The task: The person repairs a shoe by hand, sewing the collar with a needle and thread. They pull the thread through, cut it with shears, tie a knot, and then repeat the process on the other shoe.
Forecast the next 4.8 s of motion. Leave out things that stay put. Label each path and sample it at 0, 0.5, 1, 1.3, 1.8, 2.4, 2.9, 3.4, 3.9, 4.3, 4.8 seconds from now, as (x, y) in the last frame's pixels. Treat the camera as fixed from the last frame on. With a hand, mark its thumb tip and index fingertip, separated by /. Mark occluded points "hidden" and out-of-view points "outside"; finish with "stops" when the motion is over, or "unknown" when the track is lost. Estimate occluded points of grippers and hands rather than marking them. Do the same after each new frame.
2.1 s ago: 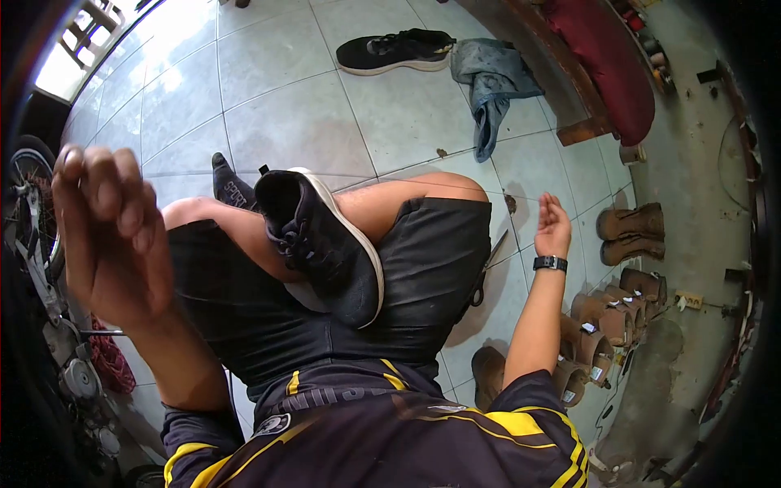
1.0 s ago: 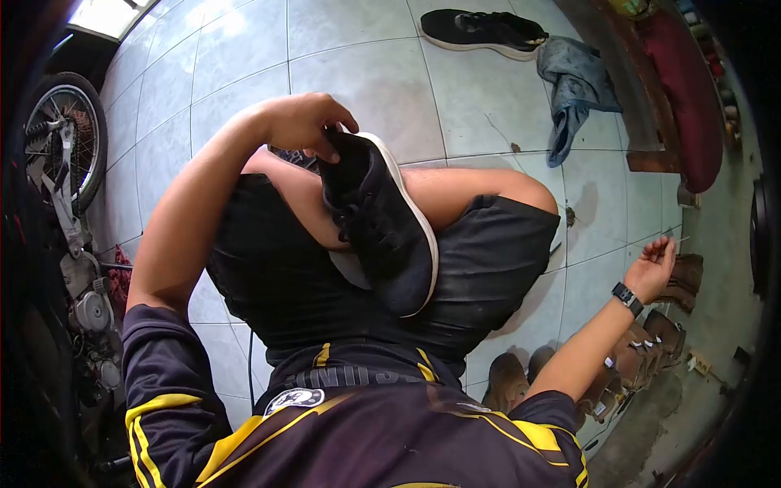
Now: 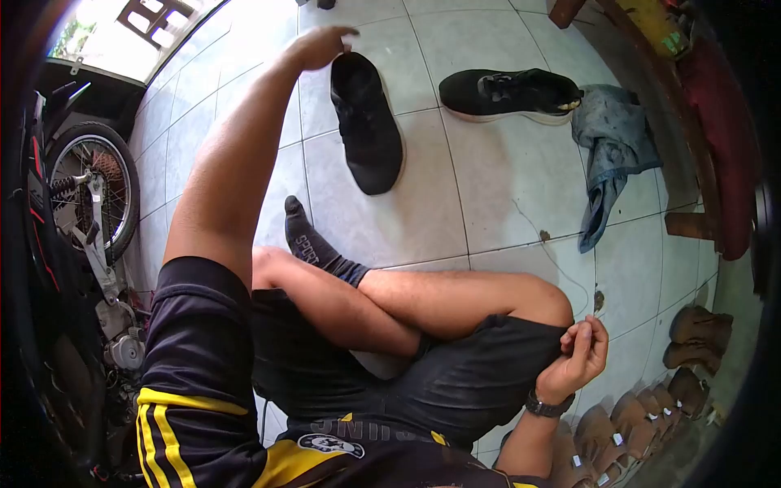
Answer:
black sneaker with torn collar: (510, 95) (530, 94) (528, 108) (493, 250) (419, 343) (421, 359) (424, 358) (431, 348) (433, 344) (435, 337) (442, 323)
sewing needle with dark thread: (594, 317) (596, 318) (608, 315) (598, 334) (471, 371) (470, 355) (465, 361) (449, 365) (458, 364) (477, 359) (474, 337)
left hand: (345, 45)/(352, 34) (540, 106)/(550, 78) (548, 118)/(549, 103) (507, 304)/(521, 274) (422, 391)/(417, 378) (444, 337)/(442, 326) (451, 333)/(448, 323) (444, 334)/(441, 329) (444, 339)/(443, 336) (453, 342)/(446, 328) (457, 335)/(446, 326)
right hand: (589, 326)/(588, 316) (589, 326)/(591, 317) (594, 317)/(596, 308) (591, 341)/(595, 333) (473, 375)/(474, 369) (474, 360)/(477, 350) (466, 361)/(472, 354) (452, 361)/(462, 356) (458, 362)/(468, 357) (481, 362)/(487, 353) (491, 331)/(491, 323)

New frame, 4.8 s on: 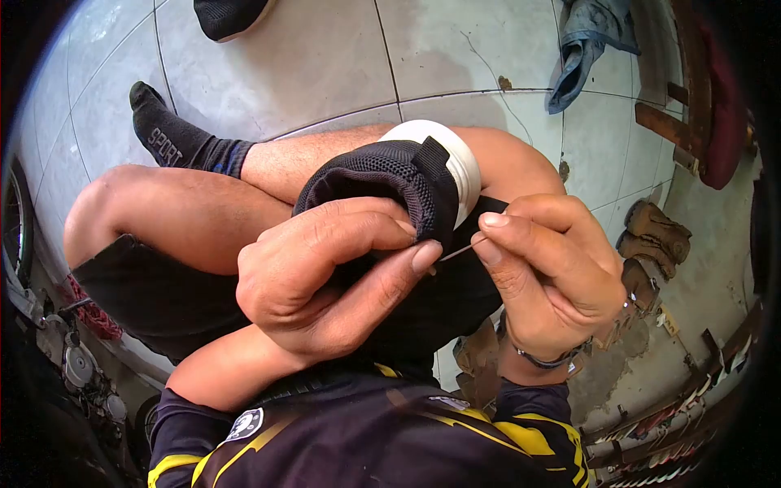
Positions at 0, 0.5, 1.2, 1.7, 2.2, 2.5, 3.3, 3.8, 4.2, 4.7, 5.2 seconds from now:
black sneaker with torn collar: (378, 213) (374, 203) (364, 204) (366, 200) (362, 202) (359, 202) (356, 199) (352, 197) stops
sewing needle with dark thread: (456, 253) (479, 203) (444, 212) (434, 212) (437, 216) (427, 216) (426, 211) (420, 212) (412, 210) (420, 209) (452, 212)
left hand: (420, 250)/(398, 237) (410, 240)/(389, 222) (397, 239)/(376, 212) (387, 250)/(381, 212) (390, 246)/(383, 215) (389, 248)/(379, 220) (377, 227)/(377, 208) (372, 224)/(366, 204) (356, 227)/(357, 203) (378, 211)/(371, 203) (376, 229)/(373, 213)
right hand: (487, 239)/(491, 225) (483, 220)/(485, 195) (474, 221)/(471, 196) (486, 225)/(468, 193) (502, 242)/(473, 204) (491, 235)/(463, 200) (442, 220)/(444, 196) (436, 220)/(438, 196) (419, 218)/(426, 195) (433, 216)/(436, 191) (483, 226)/(478, 199)

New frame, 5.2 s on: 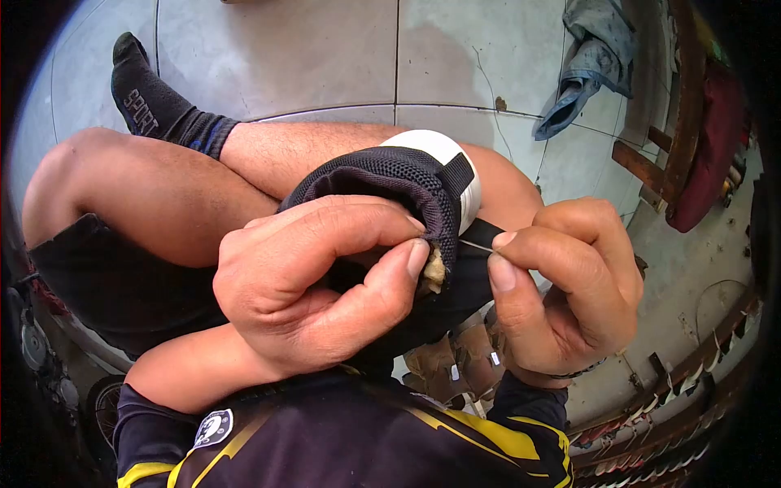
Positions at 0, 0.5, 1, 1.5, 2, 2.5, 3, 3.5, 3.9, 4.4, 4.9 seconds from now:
black sneaker with torn collar: (373, 217) (376, 217) (373, 218) (378, 218) (367, 217) (352, 224) (348, 221) (346, 224) (349, 229) (355, 251) (346, 246)
sewing needle with dark thread: (476, 246) (468, 244) (455, 241) (450, 235) (442, 237) (427, 238) (418, 233) (411, 233) (418, 219) (451, 244) (432, 246)
left hand: (399, 253)/(400, 237) (399, 258)/(403, 240) (401, 257)/(406, 224) (405, 263)/(402, 236) (388, 251)/(386, 233) (377, 263)/(382, 235) (378, 257)/(381, 230) (376, 259)/(379, 233) (385, 246)/(379, 223) (398, 267)/(405, 248) (393, 261)/(398, 243)
right hand: (500, 261)/(509, 241) (495, 253)/(504, 238) (492, 282)/(497, 225) (459, 240)/(475, 223) (442, 246)/(459, 224) (441, 244)/(455, 225) (429, 238)/(442, 225) (430, 233)/(437, 229) (438, 231)/(450, 223) (474, 245)/(488, 235) (448, 243)/(458, 246)

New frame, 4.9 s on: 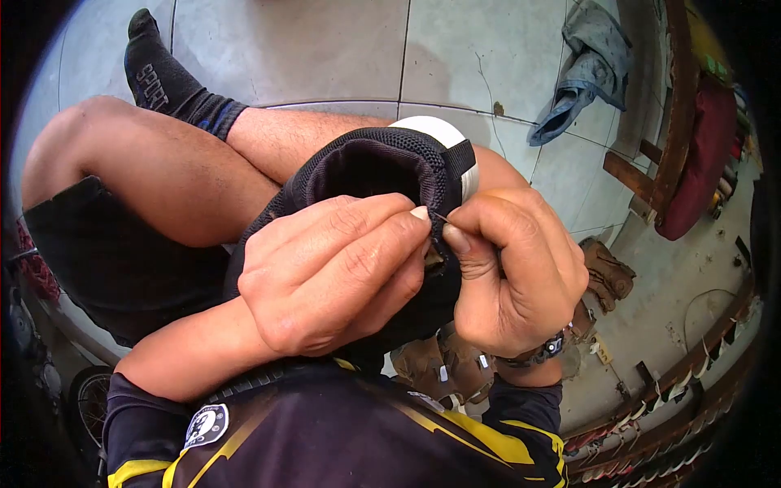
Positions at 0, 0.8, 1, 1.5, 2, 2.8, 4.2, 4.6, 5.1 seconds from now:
black sneaker with torn collar: (359, 213) (349, 263) (350, 295) (345, 306) (343, 305) outside (469, 11) stops
sewing needle with dark thread: (441, 218) (453, 216) (469, 237) (462, 249) (461, 240) (536, 5) hidden hidden hidden
left hand: (402, 233)/(411, 209) (441, 243)/(428, 225) (453, 266)/(446, 251) (443, 275)/(456, 276) (440, 268)/(453, 265) (541, 12)/(538, 6) (521, 66)/(526, 64) stops
right hand: (455, 218)/(466, 217) (475, 239)/(483, 231) (484, 257)/(493, 251) (475, 255)/(483, 261) (466, 254)/(473, 252) (534, 10)/(530, 4) (538, 66)/(538, 59) stops

